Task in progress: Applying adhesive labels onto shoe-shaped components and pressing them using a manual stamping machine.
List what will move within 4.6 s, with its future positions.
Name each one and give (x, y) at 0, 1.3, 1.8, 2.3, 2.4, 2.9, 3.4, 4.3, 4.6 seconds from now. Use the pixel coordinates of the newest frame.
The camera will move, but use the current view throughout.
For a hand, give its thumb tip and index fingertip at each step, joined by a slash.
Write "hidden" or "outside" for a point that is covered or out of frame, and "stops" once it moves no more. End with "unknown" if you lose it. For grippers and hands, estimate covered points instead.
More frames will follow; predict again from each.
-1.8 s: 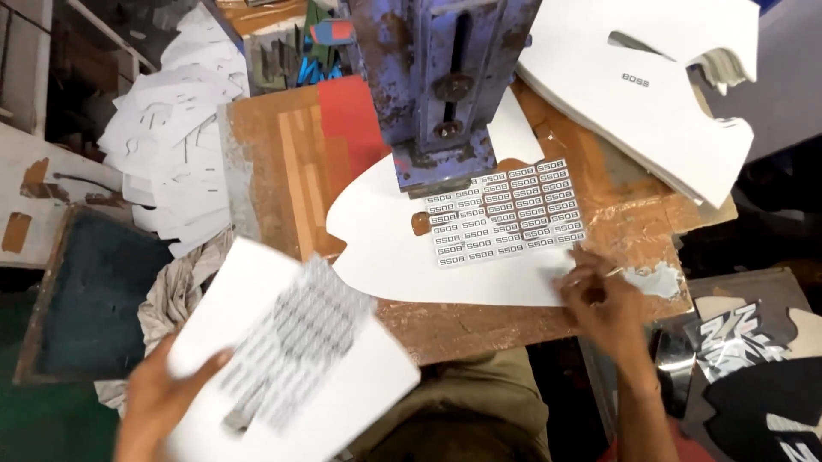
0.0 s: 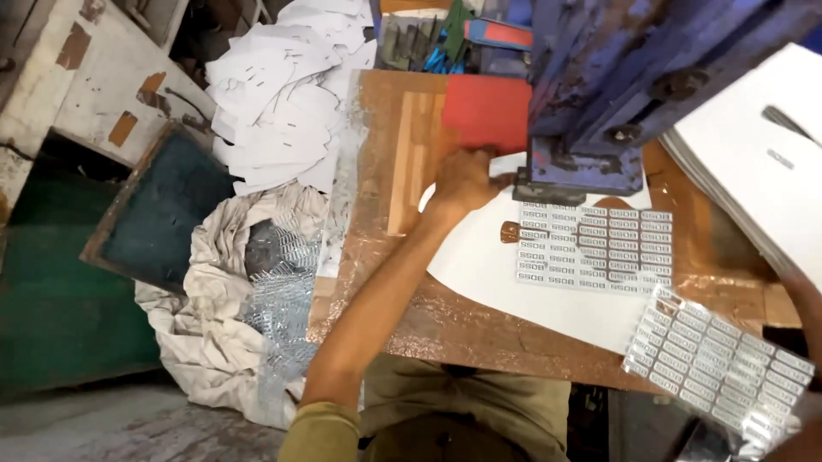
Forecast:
clear BOSS label sheet: (717, 363) (717, 363) (717, 377) (588, 267) (602, 234) (601, 225) (602, 227) (606, 226) (615, 221)
white shoe upper: (520, 257) (338, 279) stops
white shoe upper: (764, 148) (525, 242) (538, 255) (537, 245) (541, 245) (536, 247) (543, 248) (549, 247) (564, 243)
left hand: (508, 178)/(489, 157) (517, 216)/(503, 146) (519, 245)/(510, 199) (508, 254)/(522, 211) (505, 244)/(517, 209) (525, 254)/(523, 211) (527, 254)/(524, 211) (524, 259)/(521, 216) (516, 257)/(518, 211)
right hand: (763, 249)/(744, 265) (576, 241)/(605, 198) (752, 400)/(798, 410) (649, 287)/(652, 269) (652, 255)/(658, 235) (653, 241)/(654, 231) (655, 240)/(656, 231) (656, 238)/(656, 231) (658, 244)/(662, 227)

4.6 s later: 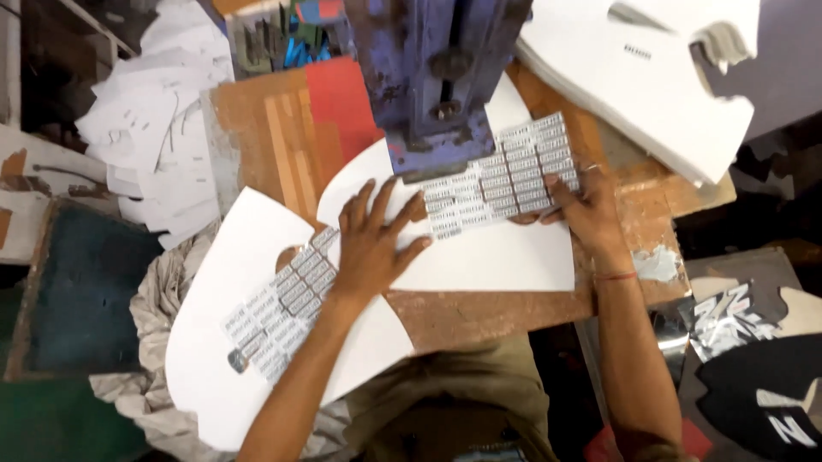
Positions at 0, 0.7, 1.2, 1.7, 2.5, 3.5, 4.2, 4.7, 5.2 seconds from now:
clear BOSS label sheet: (285, 308) (407, 372) (373, 427) (559, 237) (635, 271) (635, 271) (649, 269) (500, 209) (494, 194)
clear BOSS label sheet: (501, 177) (470, 187) (470, 187) (470, 187) (351, 246) (281, 286) stops
white shoe upper: (259, 323) (360, 349) (398, 293) (89, 291) hidden hidden hidden hidden hidden
white shoe upper: (443, 225) (424, 233) (424, 233) (424, 233) (336, 292) (267, 315) stops
white shoe upper: (645, 51) (645, 51) (645, 51) (645, 51) (630, 53) (443, 229) (445, 219) (440, 230) (433, 232)
left hand: (423, 243)/(409, 198) (312, 329)/(278, 271) (385, 252)/(352, 211) (125, 347)/(104, 339) (260, 269)/(237, 259) (421, 219)/(380, 149) (428, 233)/(409, 189) (417, 236)/(416, 197) (435, 244)/(417, 202)
right hand: (548, 184)/(550, 165) (465, 330)/(476, 249) (465, 396)/(452, 387) (612, 234)/(617, 224) (601, 144)/(634, 96) (478, 223)/(488, 171) (678, 287)/(718, 280) (544, 204)/(549, 191) (537, 189)/(537, 180)

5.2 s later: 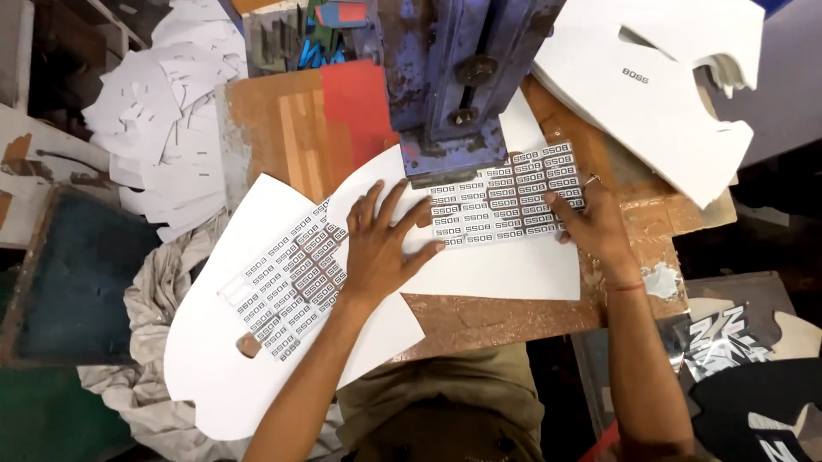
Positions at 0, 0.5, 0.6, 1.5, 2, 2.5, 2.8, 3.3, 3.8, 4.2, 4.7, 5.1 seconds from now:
clear BOSS label sheet: (506, 198) (510, 196) (508, 195) (507, 197) (506, 202) (506, 202) (506, 202) (506, 202) (487, 208) (290, 300) stops
clear BOSS label sheet: (288, 281) (288, 281) (288, 281) (288, 281) (308, 383) (412, 353) (425, 394) (596, 263) (629, 276) stops
white shoe upper: (266, 311) (266, 311) (266, 311) (266, 311) (296, 358) (386, 293) (380, 298) (134, 214) hidden hidden hidden hidden
white shoe upper: (447, 231) (452, 233) (451, 232) (459, 235) (443, 260) (443, 260) (443, 260) (443, 260) (403, 255) (269, 314) stops
white shoe upper: (645, 71) (645, 71) (645, 71) (645, 71) (645, 71) (645, 71) (645, 71) (645, 71) (648, 70) (727, 41) (442, 294) (453, 279)
left hand: (442, 245)/(427, 202) (444, 245)/(427, 202) (445, 246)/(428, 202) (417, 253)/(404, 204) (249, 394)/(220, 346) (389, 235)/(367, 221) (376, 240)/(360, 225) (218, 269)/(212, 250) (401, 176)/(379, 160) (221, 293)/(181, 272) (414, 273)/(389, 207) (438, 268)/(402, 197)
right hand: (548, 195)/(547, 187) (549, 193)/(551, 189) (550, 191)/(551, 187) (559, 209)/(559, 196) (487, 345)/(522, 255) (469, 375)/(465, 362) (513, 379)/(480, 373) (642, 267)/(649, 265) (629, 153)/(676, 116) (754, 123)/(760, 117) (497, 393)/(474, 342) (491, 279)/(505, 224)

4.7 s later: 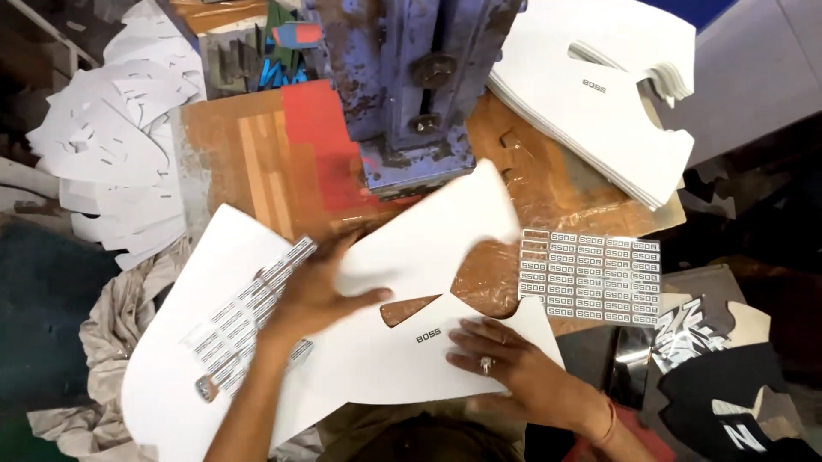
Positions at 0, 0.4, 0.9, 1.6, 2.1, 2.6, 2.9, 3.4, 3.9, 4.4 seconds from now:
clear BOSS label sheet: (590, 276) (590, 276) (590, 276) (659, 285) (459, 258) (468, 196) stops
white shoe upper: (417, 308) (430, 291) (411, 240) (415, 243) (413, 237) (417, 242) stops
left hand: (386, 289)/(357, 226) (410, 283)/(369, 215) (388, 218)/(341, 164) (412, 253)/(391, 207) (402, 254)/(394, 209) (411, 254)/(393, 212) stops
right hand: (476, 403)/(449, 353) (462, 288)/(471, 233) (448, 220)/(457, 174) (722, 282)/(735, 281) (525, 253)/(524, 230) (521, 186)/(519, 174) (522, 181)/(521, 172) stops

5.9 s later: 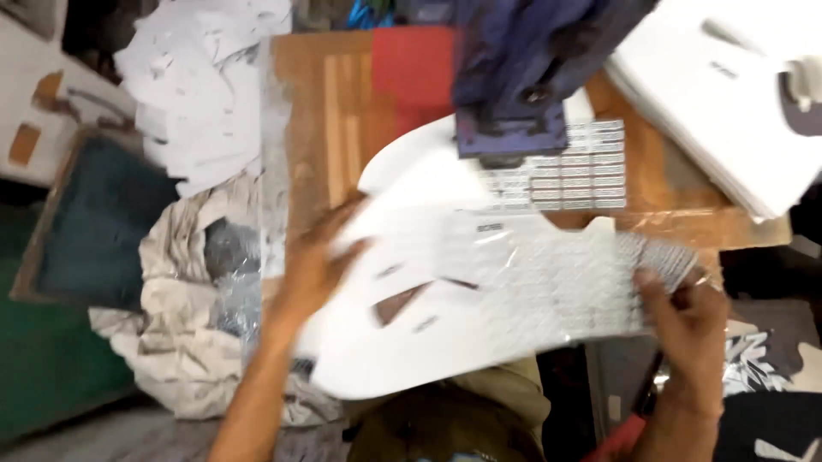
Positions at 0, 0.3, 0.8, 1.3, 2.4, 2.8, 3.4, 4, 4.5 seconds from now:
clear BOSS label sheet: (584, 285) (606, 246) (685, 260) (685, 260) (685, 260) (657, 250) (560, 211) (564, 172) (565, 169)
white shoe upper: (424, 298) (130, 229) hidden hidden hidden hidden hidden hidden hidden
white shoe upper: (450, 173) (450, 173) (481, 208) (317, 276) (305, 264) stops
white shoe upper: (726, 67) (726, 67) (726, 67) outside (505, 193) (513, 205) (502, 210) (519, 205) (526, 199)
left hand: (344, 239)/(333, 201) (127, 286)/(118, 276) (461, 128)/(441, 113) (258, 250)/(224, 227) (464, 171)/(414, 119) (470, 200)/(449, 154) (467, 220)/(466, 185) (489, 229)/(475, 180) (488, 227)/(477, 182)
right hand: (635, 274)/(633, 271) (653, 253)/(658, 244) (723, 176)/(759, 148) outside (531, 182)/(545, 129) (683, 294)/(721, 296) (610, 212)/(615, 185) (616, 166)/(614, 159) (619, 167)/(615, 164)

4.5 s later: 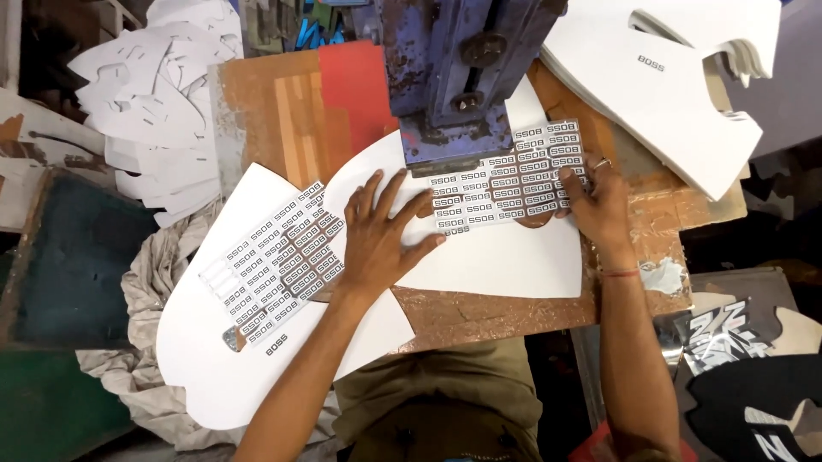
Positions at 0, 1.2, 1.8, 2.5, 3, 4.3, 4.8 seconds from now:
clear BOSS label sheet: (272, 261) (247, 318) (431, 263) (554, 255) (632, 277) stops
white shoe upper: (257, 302) (256, 363) (400, 287) (98, 249) hidden hidden hidden
white shoe upper: (447, 222) (453, 245) (453, 245) (453, 245) (412, 228) (274, 295) (274, 295)
white shoe upper: (658, 58) (658, 58) (658, 58) (658, 58) (658, 58) (454, 255) (450, 221)
left hand: (444, 240)/(428, 197) (207, 347)/(186, 287) (398, 226)/(395, 232) (155, 310)/(135, 287) (417, 134)/(395, 122) (426, 238)/(386, 164) (429, 196)/(386, 134)
right hand: (563, 168)/(560, 166) (556, 285)/(561, 260) (486, 273)/(502, 267) (603, 255)/(608, 252) (668, 164)/(690, 153) (496, 240)/(509, 187) (510, 208)/(528, 172)

